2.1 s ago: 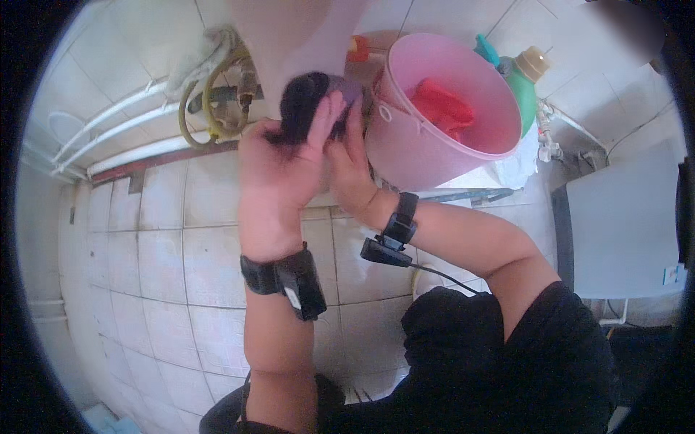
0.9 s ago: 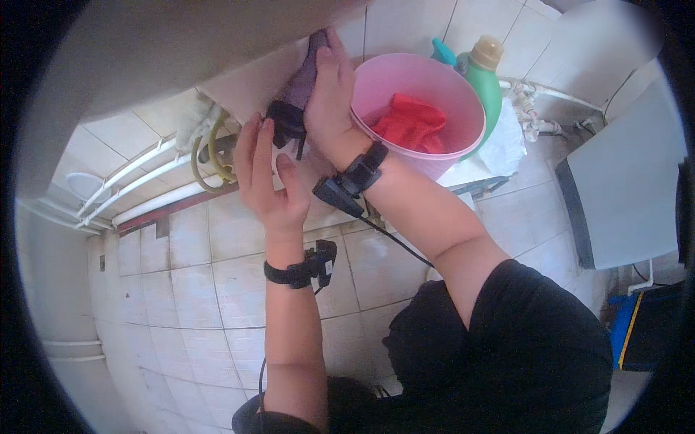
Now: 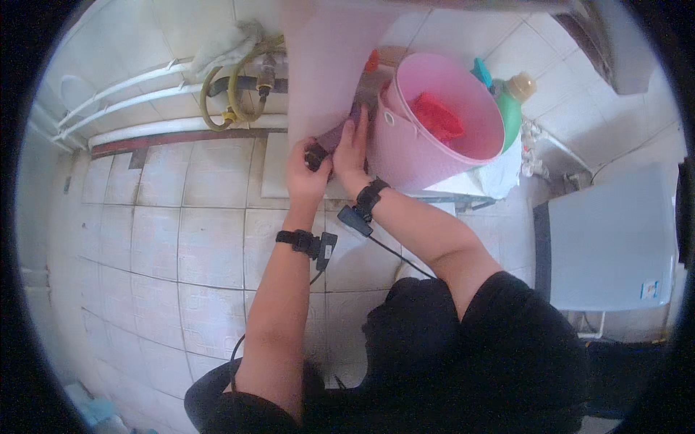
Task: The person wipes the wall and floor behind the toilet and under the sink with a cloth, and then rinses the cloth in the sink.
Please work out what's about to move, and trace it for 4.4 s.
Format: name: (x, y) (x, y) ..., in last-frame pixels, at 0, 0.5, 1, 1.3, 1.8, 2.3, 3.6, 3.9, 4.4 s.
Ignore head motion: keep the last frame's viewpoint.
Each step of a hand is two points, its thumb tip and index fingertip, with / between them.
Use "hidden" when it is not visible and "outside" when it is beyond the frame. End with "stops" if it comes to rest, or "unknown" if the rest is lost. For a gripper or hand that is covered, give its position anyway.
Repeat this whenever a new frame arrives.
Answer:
small purple and black cloth: (331, 139) (331, 168) (343, 172) (341, 159) hidden hidden outside hidden hidden
left hand: (327, 157)/(315, 140) (333, 176)/(322, 164) (339, 182)/(329, 174) (335, 166)/(327, 160) unknown
right hand: (351, 120)/(366, 106) (353, 142)/(343, 137) (352, 150)/(340, 155) (339, 153)/(325, 167) unknown

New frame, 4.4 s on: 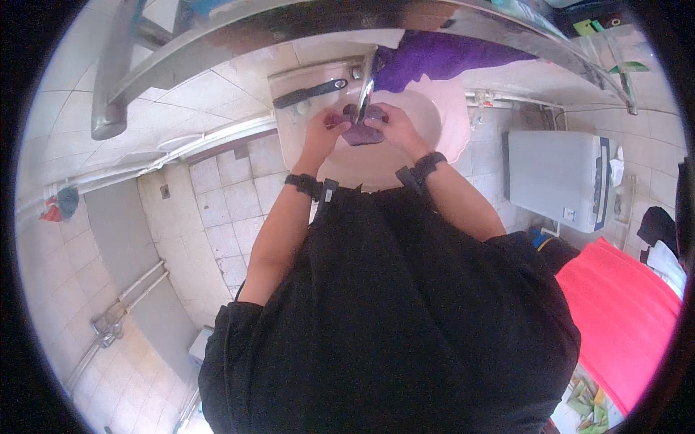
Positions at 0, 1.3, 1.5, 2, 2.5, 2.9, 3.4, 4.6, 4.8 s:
small purple and black cloth: (361, 125) (353, 126) (349, 128) (347, 122) (359, 115) (361, 119) (350, 138) (360, 131) (363, 129)
left hand: (349, 125)/(343, 114) (343, 117)/(341, 104) (334, 115)/(333, 105) (333, 110)/(351, 117) (349, 108)/(358, 106) (341, 112)/(353, 104) (333, 142)/(344, 135) (341, 129)/(347, 128) (342, 124)/(360, 123)
right hand: (365, 123)/(365, 109) (361, 126)/(362, 115) (358, 129)/(356, 118) (358, 131)/(356, 123) (386, 125)/(376, 128) (387, 109)/(366, 113) (371, 115)/(352, 120) (358, 128)/(354, 133) (368, 122)/(357, 127)

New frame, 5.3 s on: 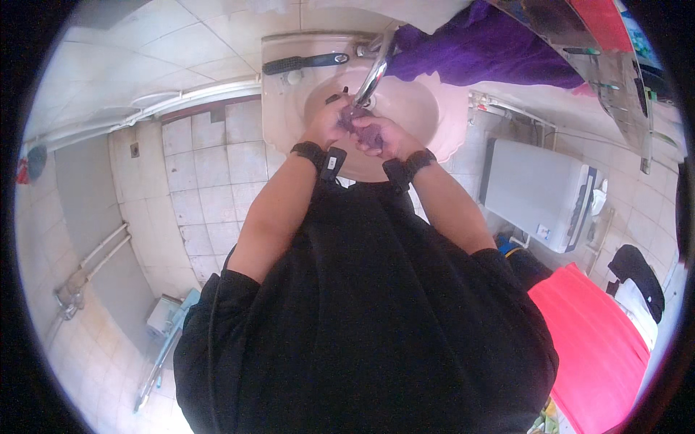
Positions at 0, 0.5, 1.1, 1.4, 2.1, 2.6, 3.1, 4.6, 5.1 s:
small purple and black cloth: (359, 124) (345, 132) (345, 128) (336, 113) (351, 114) (356, 114) (355, 114) (345, 113) (344, 110)
left hand: (347, 96)/(355, 97) (350, 114)/(348, 117) (335, 126)/(339, 106) (318, 105)/(321, 99) (341, 109)/(344, 93) (350, 119)/(356, 97) (347, 114)/(345, 100) (343, 109)/(340, 94) (341, 98)/(337, 86)
right hand: (356, 122)/(349, 126) (348, 143)/(354, 143) (350, 136)/(352, 125) (352, 116)/(354, 106) (353, 118)/(358, 99) (355, 119)/(358, 97) (368, 118)/(368, 99) (359, 103)/(358, 93) (361, 112)/(359, 109)

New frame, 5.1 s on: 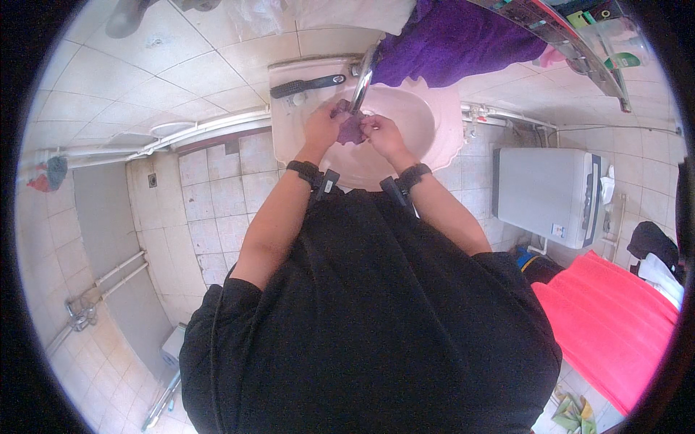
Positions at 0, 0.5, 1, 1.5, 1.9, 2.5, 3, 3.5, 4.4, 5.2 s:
left hand: (344, 114)/(340, 105) (340, 105)/(341, 104) (337, 101)/(346, 97) (335, 103)/(346, 100) (329, 107)/(339, 106) (316, 107)/(335, 109) (349, 113)/(351, 111) (346, 121)/(347, 118) (338, 121)/(343, 115) (333, 118)/(337, 110)
right hand: (364, 127)/(362, 124) (368, 130)/(367, 127) (390, 111)/(375, 118) (375, 116)/(368, 114) (372, 120)/(371, 115) (382, 111)/(371, 120) (358, 113)/(347, 124) (382, 91)/(390, 85) (380, 82)/(388, 84) (351, 117)/(356, 105)

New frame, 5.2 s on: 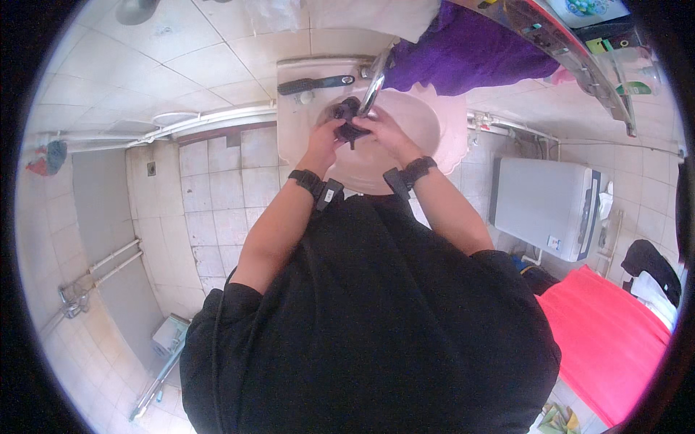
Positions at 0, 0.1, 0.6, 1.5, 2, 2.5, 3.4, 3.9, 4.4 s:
small purple and black cloth: (350, 120) (353, 124) (362, 128) (361, 145) (358, 148) (357, 152) (353, 130) (357, 125) (361, 127)
left hand: (339, 119)/(343, 112) (344, 119)/(347, 114) (342, 112)/(348, 100) (365, 125)/(365, 123) (365, 130)/(361, 129) (364, 132)/(361, 135) (349, 114)/(354, 119) (348, 108)/(358, 112) (351, 109)/(363, 117)
right hand: (357, 119)/(362, 108) (350, 127)/(351, 115) (364, 128)/(353, 134) (351, 150)/(354, 150) (351, 156)/(360, 151) (348, 158)/(359, 147) (387, 97)/(394, 90) (388, 81)/(394, 76) (391, 68)/(396, 64)

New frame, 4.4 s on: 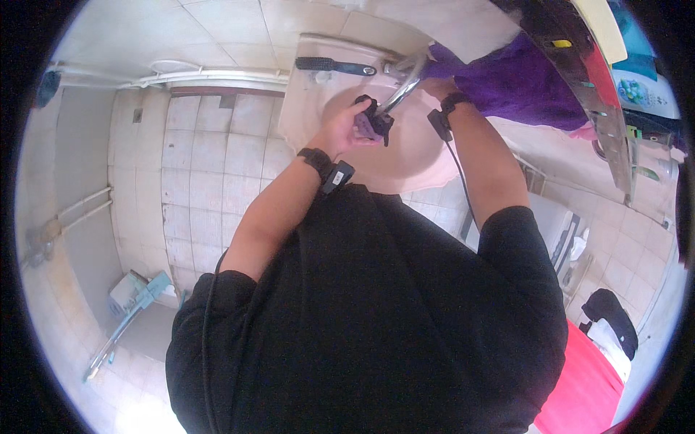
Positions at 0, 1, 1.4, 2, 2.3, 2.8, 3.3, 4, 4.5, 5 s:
small purple and black cloth: (371, 122) (370, 116) (379, 113) (382, 117) (389, 117) (376, 112) (375, 105) (360, 107) (367, 114) (378, 117)
left hand: (367, 101)/(376, 112) (365, 94)/(377, 106) (369, 94)/(384, 106) (376, 106)/(386, 109) (381, 117)/(389, 111) (369, 108)/(376, 100) (373, 116)/(379, 94) (357, 110)/(362, 93) (359, 118)/(366, 108) (368, 116)/(369, 111)
right hand: (415, 70)/(420, 67) (389, 118)/(392, 107) (381, 122)/(390, 106) (398, 116)/(397, 111) (414, 112)/(405, 111) (384, 117)/(383, 108) (390, 113)/(393, 100) (372, 115)/(375, 97) (373, 124)/(377, 107) (391, 123)/(399, 112)

